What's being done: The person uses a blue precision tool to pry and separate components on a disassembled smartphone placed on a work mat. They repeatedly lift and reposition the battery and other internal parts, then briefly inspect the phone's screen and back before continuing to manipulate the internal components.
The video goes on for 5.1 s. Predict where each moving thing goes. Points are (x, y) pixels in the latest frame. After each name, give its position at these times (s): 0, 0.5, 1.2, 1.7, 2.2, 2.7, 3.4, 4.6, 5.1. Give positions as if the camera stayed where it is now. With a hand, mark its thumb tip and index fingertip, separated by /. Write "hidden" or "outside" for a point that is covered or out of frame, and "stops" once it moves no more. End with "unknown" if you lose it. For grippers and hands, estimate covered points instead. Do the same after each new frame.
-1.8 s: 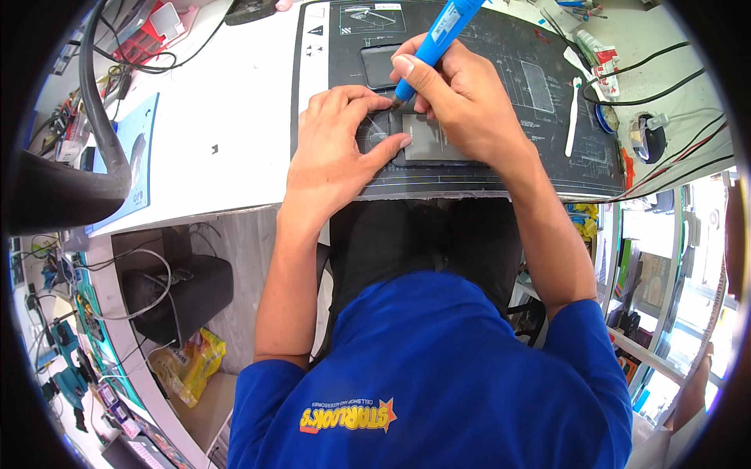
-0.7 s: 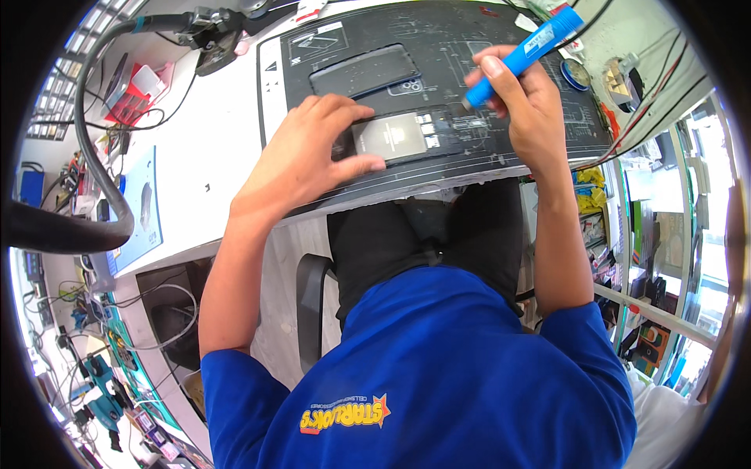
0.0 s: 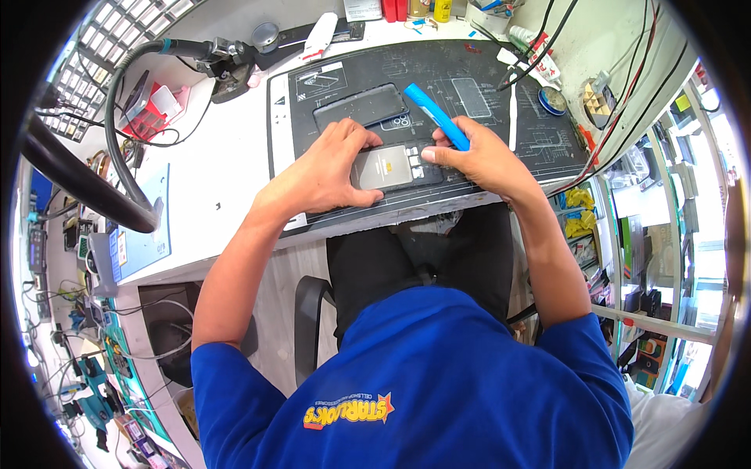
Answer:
blue electric screwdriver: (439, 120) (446, 121) (415, 106) (461, 40) (445, 78) (454, 75) stops
black smartphone without back cover: (394, 166) (399, 160) (389, 90) (407, 105) (366, 157) (365, 156) (355, 156) (348, 154) (349, 156)
flat grey phone battery: (383, 168) (385, 160) (391, 136) (396, 115) (370, 170) (370, 166) (364, 167) (443, 104) (444, 106)
left hand: (371, 194)/(374, 143) (375, 191)/(384, 131) (360, 123)/(348, 99) (373, 84)/(389, 95) (313, 126)/(384, 112) (312, 127)/(377, 111) (301, 137)/(355, 111) (291, 133)/(364, 106) (290, 136)/(365, 106)
right hand: (422, 154)/(440, 141) (422, 156)/(437, 154) (432, 117)/(424, 94) (436, 82)/(447, 71) (448, 93)/(455, 77) (400, 191)/(400, 165) (385, 172)/(384, 144) (461, 107)/(467, 90) (465, 105)/(462, 103)

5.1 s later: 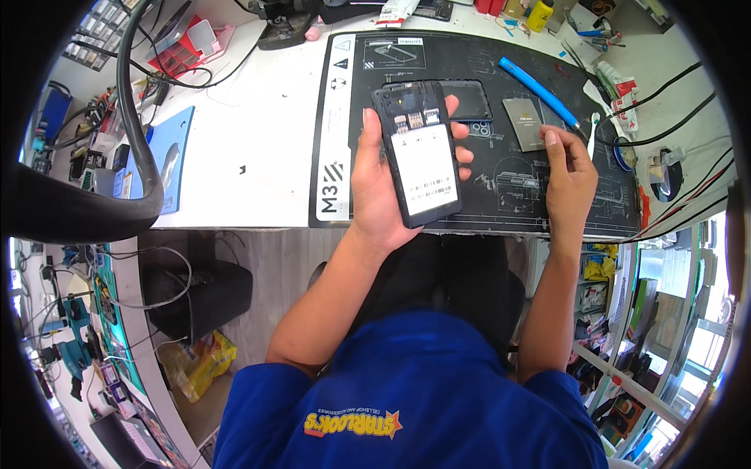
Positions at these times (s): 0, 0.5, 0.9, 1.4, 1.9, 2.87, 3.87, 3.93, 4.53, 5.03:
black smartphone without back cover: (418, 152) (419, 156) (465, 118) (490, 118) (461, 134) (452, 156) (460, 163) (463, 158) (453, 150) (449, 143)
left hand: (353, 110)/(449, 100) (383, 135)/(437, 93) (485, 178)/(454, 68) (513, 122)/(480, 73) (418, 39)/(489, 45) (403, 27)/(459, 45) (417, 33)/(453, 35) (411, 33)/(446, 38) (420, 100)/(412, 49) (380, 106)/(438, 78)
right hand: (549, 132)/(544, 127) (542, 133)/(536, 128) (534, 136)/(529, 129) (484, 161)/(482, 154) (481, 146)/(470, 155) (467, 224)/(467, 216) (473, 232)/(482, 208) (472, 230)/(485, 193) (506, 202)/(484, 180) (496, 202)/(480, 180)

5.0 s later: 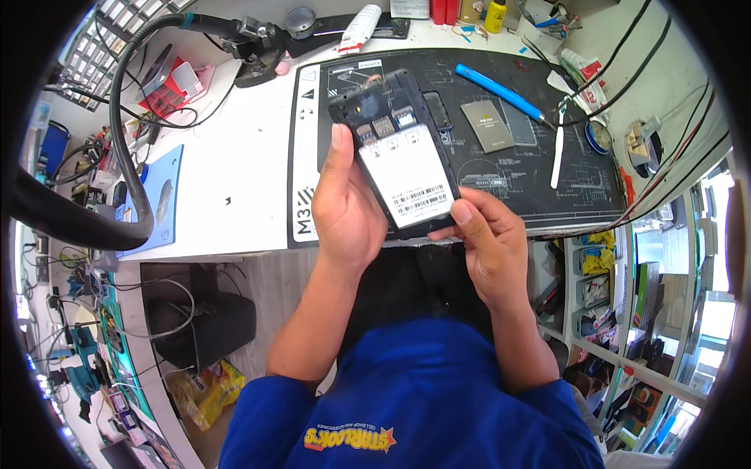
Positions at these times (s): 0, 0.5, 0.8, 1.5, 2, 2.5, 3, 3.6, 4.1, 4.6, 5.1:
black smartphone without back cover: (398, 155) (385, 145) (397, 142) (410, 166) (401, 179) (407, 160) (420, 190) (434, 185) (439, 182) (412, 161) (429, 138)
left hand: (326, 131)/(375, 96) (325, 131)/(369, 93) (354, 140)/(377, 100) (404, 176)/(406, 139) (378, 171)/(379, 142) (371, 139)/(359, 121) (347, 155)/(333, 144) (380, 148)/(381, 140) (397, 144)/(397, 143) (396, 137)/(389, 133) (420, 158)/(407, 139)
right hand: (457, 205)/(440, 186) (437, 194)/(425, 179) (427, 177)/(423, 159) (426, 191)/(426, 165) (425, 190)/(430, 167) (408, 175)/(408, 162) (404, 178)/(402, 164) (408, 178)/(404, 166) (408, 179)/(406, 163) (405, 174)/(404, 161) (439, 149)/(428, 145)

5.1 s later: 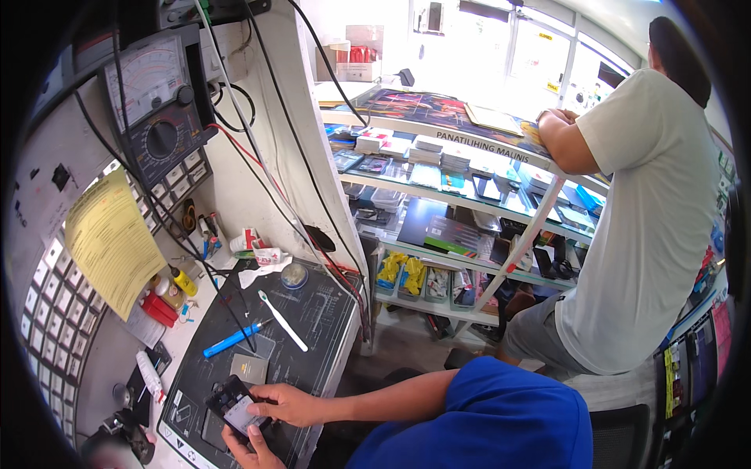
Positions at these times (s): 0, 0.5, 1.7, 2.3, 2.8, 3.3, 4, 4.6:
black smartphone without back cover: (241, 409) (247, 387) (243, 396) (240, 396) (237, 436) (218, 449) (221, 454) (228, 453)
flat grey phone battery: (249, 368) (249, 368) (249, 368) (249, 368) (249, 368) (245, 362) (252, 374) (260, 435)
left hand: (249, 426)/(237, 418) (313, 441)/(284, 418) (514, 408)/(512, 395) (253, 429)/(241, 421) (225, 456)/(227, 446) (237, 454)/(212, 441) (234, 453)/(207, 443) (213, 468)/(213, 428)
right hand: (249, 410)/(246, 410) (258, 392)/(256, 394) (252, 397)/(249, 397) (252, 399)/(247, 400) (256, 389)/(243, 392) (252, 371)/(244, 336) (256, 385)/(247, 379) (277, 439)/(256, 428)

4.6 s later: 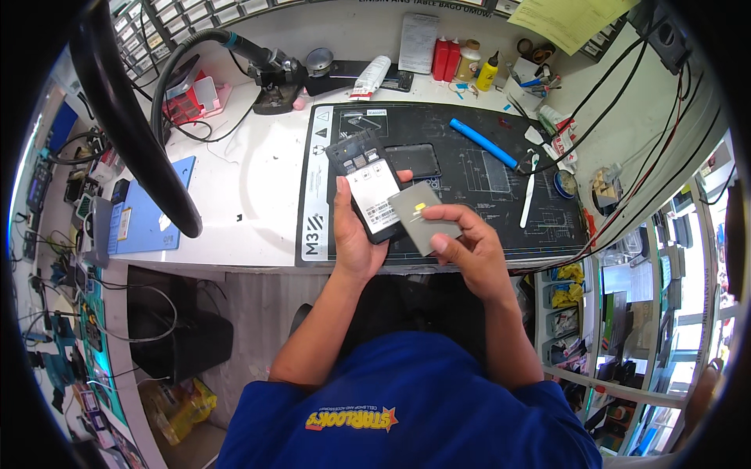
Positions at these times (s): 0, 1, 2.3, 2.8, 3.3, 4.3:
blue electric screwdriver: (485, 143) (485, 143) (477, 139) (477, 116) (465, 97) (472, 101)
black smartphone without back cover: (370, 188) (384, 189) (424, 222) (422, 222) (428, 224) (428, 224)
flat grey phone battery: (425, 217) (390, 202) (410, 223) stops
left hand: (333, 178)/(385, 161) (344, 179)/(404, 176) (419, 221)/(417, 194) (407, 206)/(405, 188) (391, 189)/(390, 178) (377, 158)/(377, 150)
right hand: (431, 238)/(424, 208) (398, 242)/(398, 199) (488, 154)/(496, 145) (470, 129)/(458, 120) (463, 107)/(450, 98) (463, 109)/(450, 100)

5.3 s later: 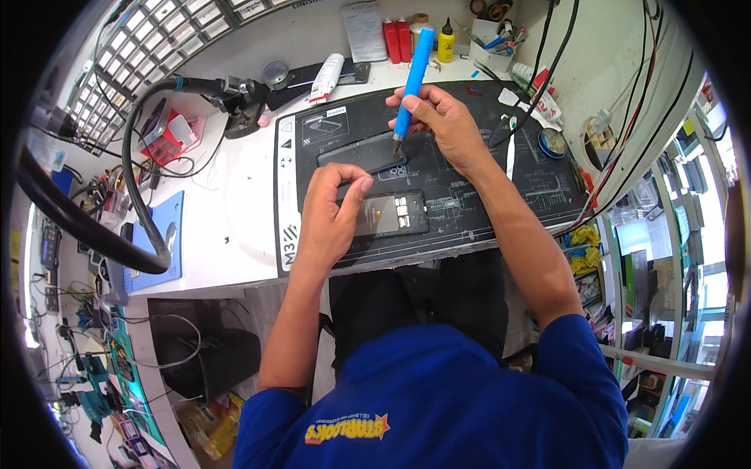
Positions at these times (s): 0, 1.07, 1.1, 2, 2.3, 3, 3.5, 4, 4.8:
blue electric screwdriver: (413, 84) (441, 115) (442, 115) (445, 126) (447, 124) (434, 124) (432, 128) (429, 129) (426, 131)
black smartphone without back cover: (385, 215) (385, 215) (385, 215) (385, 215) (385, 215) (410, 215) stops
left hand: (365, 180)/(360, 178) (365, 184)/(378, 177) (366, 184)/(378, 177) (399, 185)/(403, 182) (406, 182)/(402, 177) (408, 188)/(414, 183) (402, 191)/(410, 185) (404, 190)/(411, 183) (397, 197)/(404, 186)
right hand: (404, 97)/(394, 93) (416, 138)/(410, 108) (417, 138)/(410, 108) (427, 140)/(425, 118) (431, 136)/(430, 115) (421, 151)/(424, 131) (419, 155)/(423, 135) (416, 158)/(422, 136) (414, 159)/(422, 142)

